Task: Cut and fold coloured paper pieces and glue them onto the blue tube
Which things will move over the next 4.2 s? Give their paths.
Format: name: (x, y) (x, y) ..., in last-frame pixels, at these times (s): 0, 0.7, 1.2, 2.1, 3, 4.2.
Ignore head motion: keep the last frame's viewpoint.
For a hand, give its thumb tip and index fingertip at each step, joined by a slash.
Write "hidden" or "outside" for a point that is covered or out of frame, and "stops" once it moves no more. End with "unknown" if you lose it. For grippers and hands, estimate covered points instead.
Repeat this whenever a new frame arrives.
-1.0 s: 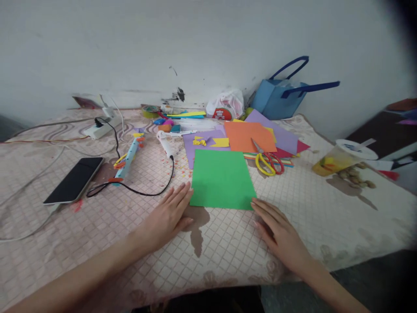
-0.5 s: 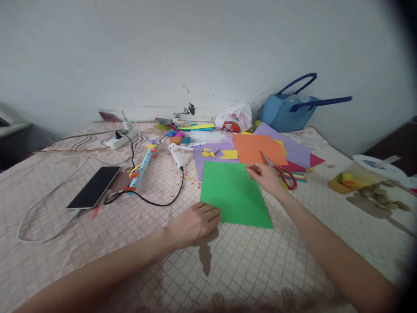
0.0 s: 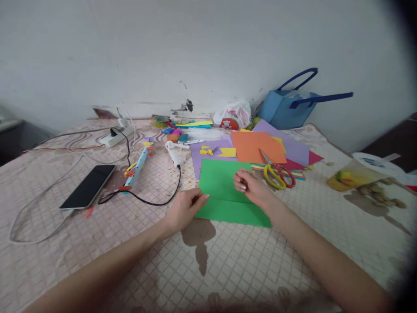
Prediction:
left hand: (208, 197)/(203, 207) (199, 184)/(189, 199) (200, 194)/(190, 202) (199, 196)/(197, 200) (199, 194)/(193, 200) (212, 218)/(218, 204)
right hand: (236, 172)/(243, 179) (240, 169)/(238, 175) (257, 167)/(258, 170) (269, 169)/(271, 171) (269, 168)/(272, 171) (251, 172)/(252, 168)

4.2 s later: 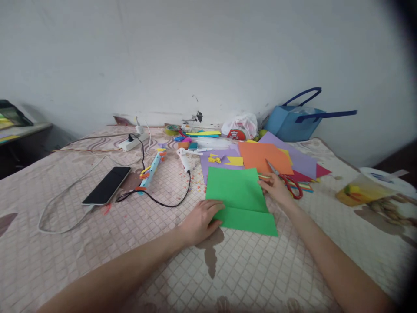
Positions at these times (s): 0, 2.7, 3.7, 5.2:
scissors with red and yellow handles: (280, 178) (283, 181) (290, 176) (291, 174)
left hand: (221, 223)/(227, 209) (262, 240)/(276, 240) unknown
right hand: (258, 181)/(260, 177) (311, 161)/(303, 158) (286, 178)/(296, 175) (289, 177)/(298, 173)

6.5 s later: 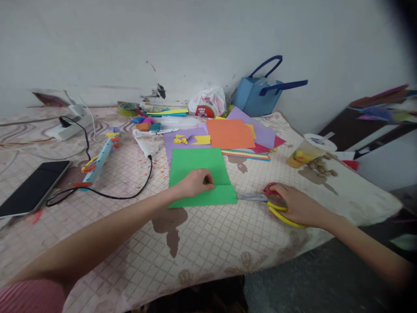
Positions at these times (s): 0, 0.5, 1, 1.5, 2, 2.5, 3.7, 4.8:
scissors with red and yellow handles: (270, 200) (269, 203) (267, 206) (266, 206) (266, 206) (267, 207) (259, 207) (256, 206)
left hand: (214, 187)/(212, 185) (215, 186)/(212, 187) (219, 191)/(231, 186) (222, 203)/(238, 195) stops
right hand: (270, 207)/(267, 195) (271, 211)/(268, 198) (269, 212)/(264, 200) (270, 212)/(265, 202) (269, 212)/(267, 202) (270, 212)/(269, 203) (263, 212)/(262, 203) (261, 212)/(261, 202)

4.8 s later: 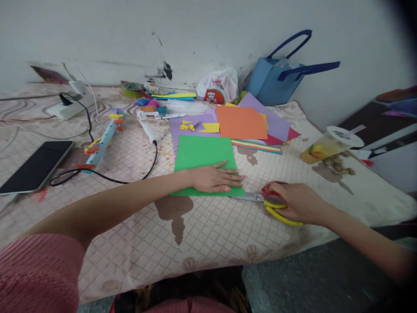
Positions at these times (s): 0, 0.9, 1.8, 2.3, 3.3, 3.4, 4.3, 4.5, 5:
scissors with red and yellow handles: (265, 200) (263, 200) (260, 200) (260, 199) (252, 199) (252, 199) (249, 198) stops
right hand: (269, 206)/(270, 196) (267, 206)/(268, 196) (264, 205)/(264, 196) (264, 205)/(263, 196) (256, 205)/(257, 195) (256, 205)/(257, 194) (254, 205)/(256, 194) (254, 208)/(253, 194) (252, 206)/(252, 194)

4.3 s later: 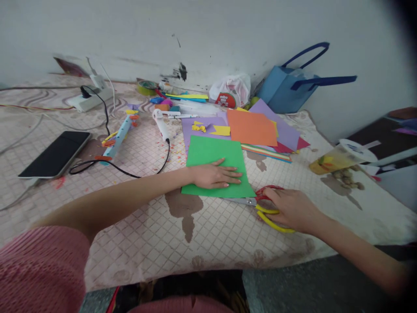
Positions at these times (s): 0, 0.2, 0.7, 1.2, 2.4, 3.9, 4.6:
scissors with red and yellow handles: (257, 203) (257, 205) (255, 204) (254, 204) (253, 204) (247, 203) (243, 203)
right hand: (262, 211)/(264, 200) (262, 213)/(262, 199) (260, 211)/(261, 199) (259, 211)/(259, 199) (256, 211)/(256, 198) (250, 212)/(254, 199) (247, 209)/(250, 198)

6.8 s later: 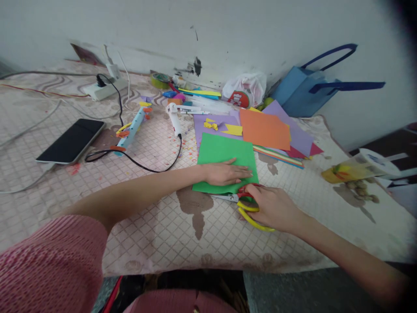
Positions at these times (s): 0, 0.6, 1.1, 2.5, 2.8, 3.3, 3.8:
scissors with red and yellow handles: (240, 201) (236, 200) (235, 200) (228, 198) (226, 204) (287, 166) hidden
left hand: (240, 183)/(253, 178) (239, 182)/(253, 177) (240, 182)/(252, 178) (236, 182)/(251, 177) (240, 181)/(252, 175) (240, 170)/(247, 157) (233, 195)/(233, 182)
right hand: (244, 207)/(249, 198) (242, 205)/(245, 195) (241, 204)/(244, 195) (233, 204)/(238, 193) (234, 209)/(236, 200) (282, 171)/(290, 169) unknown

